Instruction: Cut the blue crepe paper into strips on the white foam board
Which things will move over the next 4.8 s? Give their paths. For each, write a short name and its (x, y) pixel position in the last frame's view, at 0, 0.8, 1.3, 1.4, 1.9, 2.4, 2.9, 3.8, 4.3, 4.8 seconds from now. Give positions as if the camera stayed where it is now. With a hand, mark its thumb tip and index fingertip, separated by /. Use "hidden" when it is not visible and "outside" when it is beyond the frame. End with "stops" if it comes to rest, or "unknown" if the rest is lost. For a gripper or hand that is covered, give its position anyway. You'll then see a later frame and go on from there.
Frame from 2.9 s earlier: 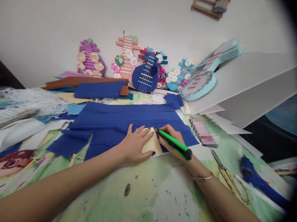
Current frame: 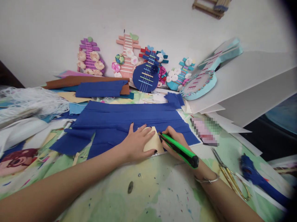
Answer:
green utility knife: (179, 149) (179, 149) (181, 149) (182, 149) (182, 150) (182, 151) (182, 150) (183, 153) (179, 162) (180, 164)
right hand: (164, 141)/(165, 137) (165, 142)/(165, 138) (166, 143)/(166, 138) (166, 143)/(166, 139) (166, 144)/(168, 141) (167, 145)/(168, 141) (167, 145)/(168, 142) (167, 147)/(167, 143) (168, 156)/(164, 141) (170, 155)/(165, 142)

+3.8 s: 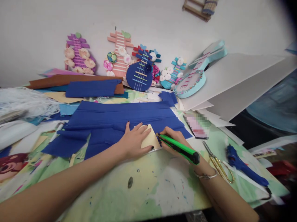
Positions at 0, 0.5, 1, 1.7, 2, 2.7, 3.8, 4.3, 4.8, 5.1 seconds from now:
green utility knife: (178, 147) (174, 156) (175, 157) (175, 159) (175, 158) (176, 160) (177, 163) (179, 164) (181, 166) (181, 168)
right hand: (163, 143)/(162, 139) (164, 150)/(160, 137) (166, 150)/(161, 138) (166, 152)/(161, 140) (167, 152)/(161, 140) (167, 152)/(161, 141) (168, 154)/(162, 143) (169, 154)/(162, 144) (170, 156)/(163, 146) (171, 156)/(163, 148)

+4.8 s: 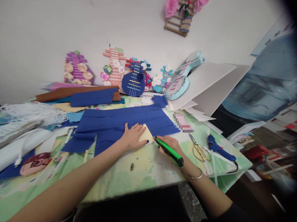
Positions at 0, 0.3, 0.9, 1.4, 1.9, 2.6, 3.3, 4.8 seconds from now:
green utility knife: (169, 150) (169, 152) (171, 154) (172, 154) (183, 129) (152, 116) (160, 115) (161, 115)
right hand: (161, 145)/(155, 138) (162, 145)/(155, 139) (162, 148)/(156, 140) (164, 148)/(157, 141) (171, 123)/(168, 117) (144, 114)/(145, 113) (156, 111)/(154, 111) (157, 110)/(153, 112)

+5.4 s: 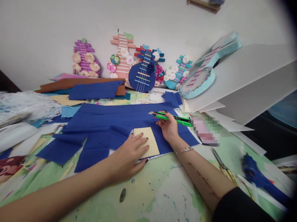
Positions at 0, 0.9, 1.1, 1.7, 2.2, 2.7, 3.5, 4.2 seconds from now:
green utility knife: (172, 118) (171, 119) (171, 119) (171, 119) (163, 117) (158, 119) stops
right hand: (165, 113)/(163, 113) (164, 113)/(163, 113) (164, 113)/(163, 113) (164, 113)/(163, 113) (152, 118)/(155, 116) (150, 119)/(152, 120) (148, 120)/(149, 122) (148, 120)/(151, 121)

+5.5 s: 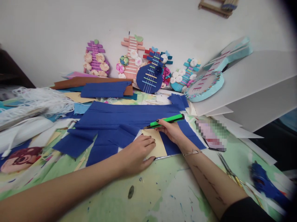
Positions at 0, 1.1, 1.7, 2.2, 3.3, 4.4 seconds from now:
green utility knife: (165, 121) (169, 120) (170, 120) (172, 120) stops
right hand: (157, 120)/(159, 122) (160, 120)/(161, 122) (162, 120)/(163, 122) (163, 120)/(164, 121) stops

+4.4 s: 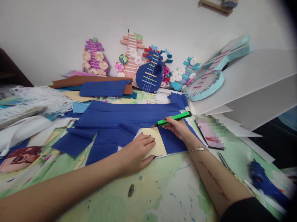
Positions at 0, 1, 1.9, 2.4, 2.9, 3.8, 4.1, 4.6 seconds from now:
green utility knife: (174, 118) (175, 118) (176, 118) (178, 118) (183, 116) (181, 130) (179, 136) (179, 136)
pale yellow card template: (155, 142) (155, 142) (155, 142) (155, 142) (155, 142) (157, 185) stops
left hand: (155, 156)/(159, 145) (155, 156)/(158, 145) (155, 156)/(158, 145) (155, 156)/(158, 145) (155, 157)/(158, 146) (158, 175)/(164, 169) (157, 153)/(161, 148) (157, 143)/(160, 144)
right hand: (165, 119)/(165, 120) (166, 119)/(166, 120) (167, 119)/(168, 119) (169, 119)/(170, 119) (176, 114)/(176, 115) (173, 130)/(173, 129) (176, 143)/(173, 140) (177, 142)/(174, 142)

